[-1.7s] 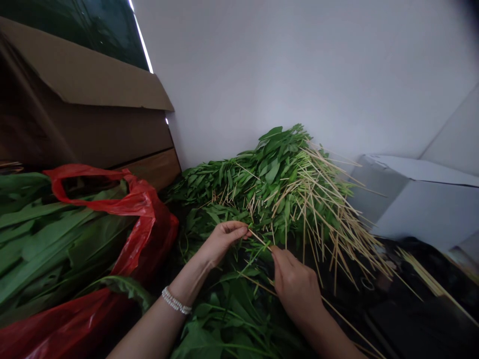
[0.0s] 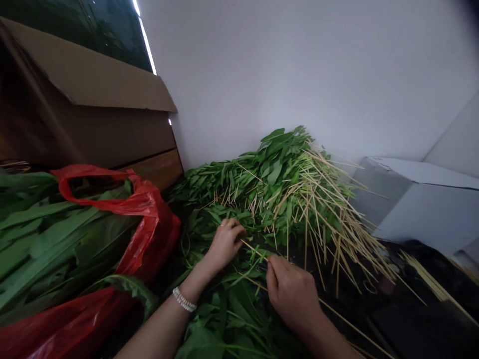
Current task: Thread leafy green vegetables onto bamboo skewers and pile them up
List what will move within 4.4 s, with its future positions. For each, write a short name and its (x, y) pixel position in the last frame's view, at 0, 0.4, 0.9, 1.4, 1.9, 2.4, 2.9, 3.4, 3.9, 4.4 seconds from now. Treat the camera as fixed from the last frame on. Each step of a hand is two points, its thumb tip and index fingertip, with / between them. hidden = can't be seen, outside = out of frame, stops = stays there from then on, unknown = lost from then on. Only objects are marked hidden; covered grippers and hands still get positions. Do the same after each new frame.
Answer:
bamboo skewer: (265, 257) (267, 250) (270, 246) (270, 248) (269, 250) (273, 245) (289, 231) (290, 235) (273, 240) (270, 245)
long green leaf: (246, 274) (249, 268) (249, 267) (249, 268) (249, 269) (251, 268) (315, 295) (284, 295) (252, 284) (251, 268)
green leaf: hidden (245, 237) (245, 240) (245, 245) (247, 249) (251, 249) (284, 265) (275, 258) hidden hidden
green leaf: hidden hidden hidden hidden hidden hidden hidden (245, 270) (244, 237) (244, 243)
left hand: (243, 238)/(246, 237) (245, 223)/(245, 218) (251, 228)/(250, 223) (253, 232)/(251, 229) (254, 238)/(251, 234) (252, 230)/(256, 232) (239, 252)/(253, 256) (246, 280)/(250, 275) (246, 227)/(246, 222) (248, 227)/(250, 224)
right hand: (272, 264)/(268, 270) (278, 261)/(269, 254) (280, 257)/(273, 247) (280, 259)/(272, 250) (279, 260)/(270, 250) (285, 258)/(275, 248) (302, 255)/(292, 238) (299, 250)/(292, 239) (288, 257)/(278, 245) (281, 259)/(273, 247)

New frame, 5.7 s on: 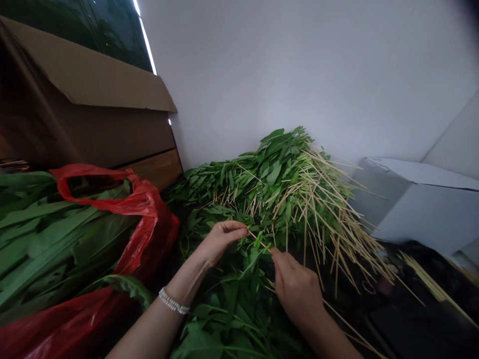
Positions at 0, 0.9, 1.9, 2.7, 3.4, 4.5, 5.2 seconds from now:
bamboo skewer: (267, 248) (291, 233) (276, 239) (269, 246) (268, 247) (302, 228) (287, 236)
long green leaf: (249, 270) (303, 292) (253, 278) hidden hidden hidden hidden
green leaf: hidden (242, 233) (247, 244) (243, 246) (243, 249) hidden hidden
left hand: (249, 232)/(247, 229) (241, 219)/(245, 228) (245, 225)/(246, 222) (250, 226)/(250, 226) (251, 231)/(251, 230) (242, 228)/(244, 236) (244, 229)/(246, 228)
right hand: (279, 261)/(270, 250) (304, 252)/(294, 238) (290, 256)/(280, 244) (281, 259)/(273, 247) (281, 259)/(272, 249) (310, 245)/(305, 235) (297, 251)/(290, 241)

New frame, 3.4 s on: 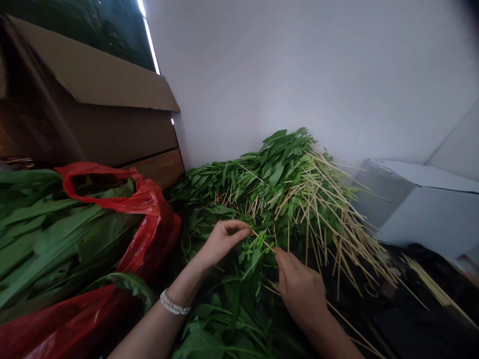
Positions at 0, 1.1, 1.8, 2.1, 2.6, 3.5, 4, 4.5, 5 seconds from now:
bamboo skewer: (270, 247) (304, 229) (289, 237) (273, 245) (272, 247) (271, 249) (307, 229) (300, 234) (272, 246)
green leaf: hidden hidden (245, 229) (248, 225) (250, 228) (254, 236) hidden hidden hidden
green leaf: hidden hidden hidden hidden hidden hidden hidden (245, 238) (247, 224)
left hand: (253, 231)/(253, 230) (244, 228)/(246, 237) (246, 229)/(248, 229) (247, 222)/(248, 220) (250, 225)/(251, 224) (256, 234)/(254, 233) (242, 239)/(250, 241) (247, 253)/(247, 255) (246, 225)/(246, 220)
right hand: (283, 260)/(274, 250) (313, 247)/(307, 237) (299, 253)/(292, 242) (286, 260)/(276, 250) (284, 260)/(274, 250) (283, 262)/(273, 252) (319, 250)/(309, 236) (311, 249)/(303, 238) (286, 260)/(276, 251)

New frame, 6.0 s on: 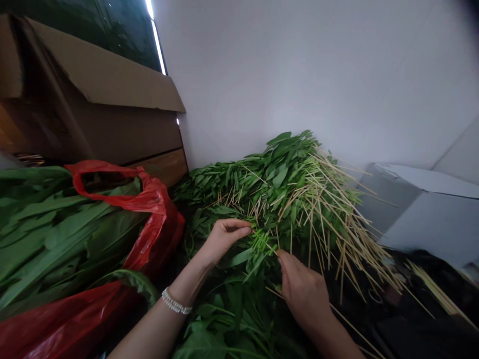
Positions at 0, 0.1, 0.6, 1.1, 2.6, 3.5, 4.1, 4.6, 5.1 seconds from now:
bamboo skewer: (273, 250) (273, 250) (274, 251) (270, 253) (260, 244) (321, 138) hidden hidden hidden
bamboo skewer: hidden hidden hidden hidden hidden (288, 305) (288, 305) (278, 296) (274, 250)
left hand: (254, 231)/(252, 227) (255, 233)/(253, 229) (256, 235)/(254, 232) (269, 260)/(271, 241) (255, 241)/(256, 241) (248, 226)/(252, 225) (249, 226)/(249, 227) (247, 223)/(243, 232) (248, 239)/(257, 229)
right hand: (286, 264)/(276, 254) (286, 264)/(275, 254) (286, 265)/(276, 254) (281, 265)/(274, 254) (282, 263)/(272, 255) (349, 176)/(339, 160) (319, 222)/(307, 206) (277, 290)/(273, 295) (288, 262)/(281, 261)

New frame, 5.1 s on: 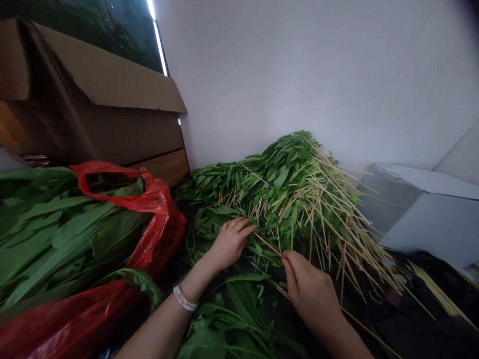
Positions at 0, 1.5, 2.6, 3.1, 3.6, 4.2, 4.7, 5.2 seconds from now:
bamboo skewer: (275, 250) (275, 251) (275, 252) (273, 254) (272, 259) (286, 245) (279, 248) (276, 249)
narrow green leaf: (253, 245) (248, 260) (245, 258) (245, 262) (255, 274) (264, 268) (263, 271) (261, 274)
green leaf: hidden hidden hidden hidden hidden (251, 247) (250, 233) (250, 235)
left hand: (249, 239)/(258, 229) (255, 231)/(256, 228) (257, 237)/(254, 232) (258, 240)/(255, 236) (269, 257)/(268, 252) (253, 250)/(258, 247) (254, 229)/(256, 227) (256, 229)/(255, 224)
right hand: (289, 262)/(282, 261) (286, 262)/(280, 257) (285, 265)/(278, 254) (284, 268)/(276, 256) (282, 268)/(272, 258) (296, 260)/(287, 249) (292, 262)/(282, 253) (289, 263)/(280, 254)

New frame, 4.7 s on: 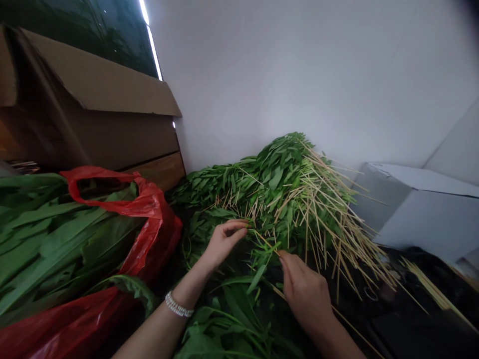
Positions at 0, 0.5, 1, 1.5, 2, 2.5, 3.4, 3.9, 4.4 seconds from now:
bamboo skewer: (273, 249) (271, 250) (271, 251) (271, 252) (271, 253) (269, 255) stops
narrow green leaf: (259, 273) (257, 276) (257, 278) (257, 279) (256, 280) (254, 282) (260, 292) (260, 289) (260, 286)
green leaf: (245, 235) (245, 237) (246, 240) (246, 242) (246, 245) (251, 258) (235, 281) (239, 276) (241, 273)
green leaf: hidden hidden hidden hidden hidden hidden (245, 245) (246, 244) (241, 255)
left hand: (249, 231)/(252, 228) (251, 230)/(250, 226) (253, 234)/(252, 229) (253, 235)/(253, 231) (254, 236)/(255, 238) (262, 248)/(263, 251) (249, 240)/(249, 241) (246, 242)/(249, 233) (253, 248)/(259, 235)
right hand: (286, 262)/(277, 254) (284, 264)/(275, 255) (282, 264)/(275, 255) (283, 264)/(275, 257) (282, 265)/(274, 257) (281, 267)/(272, 258) (280, 268)/(274, 273) stops

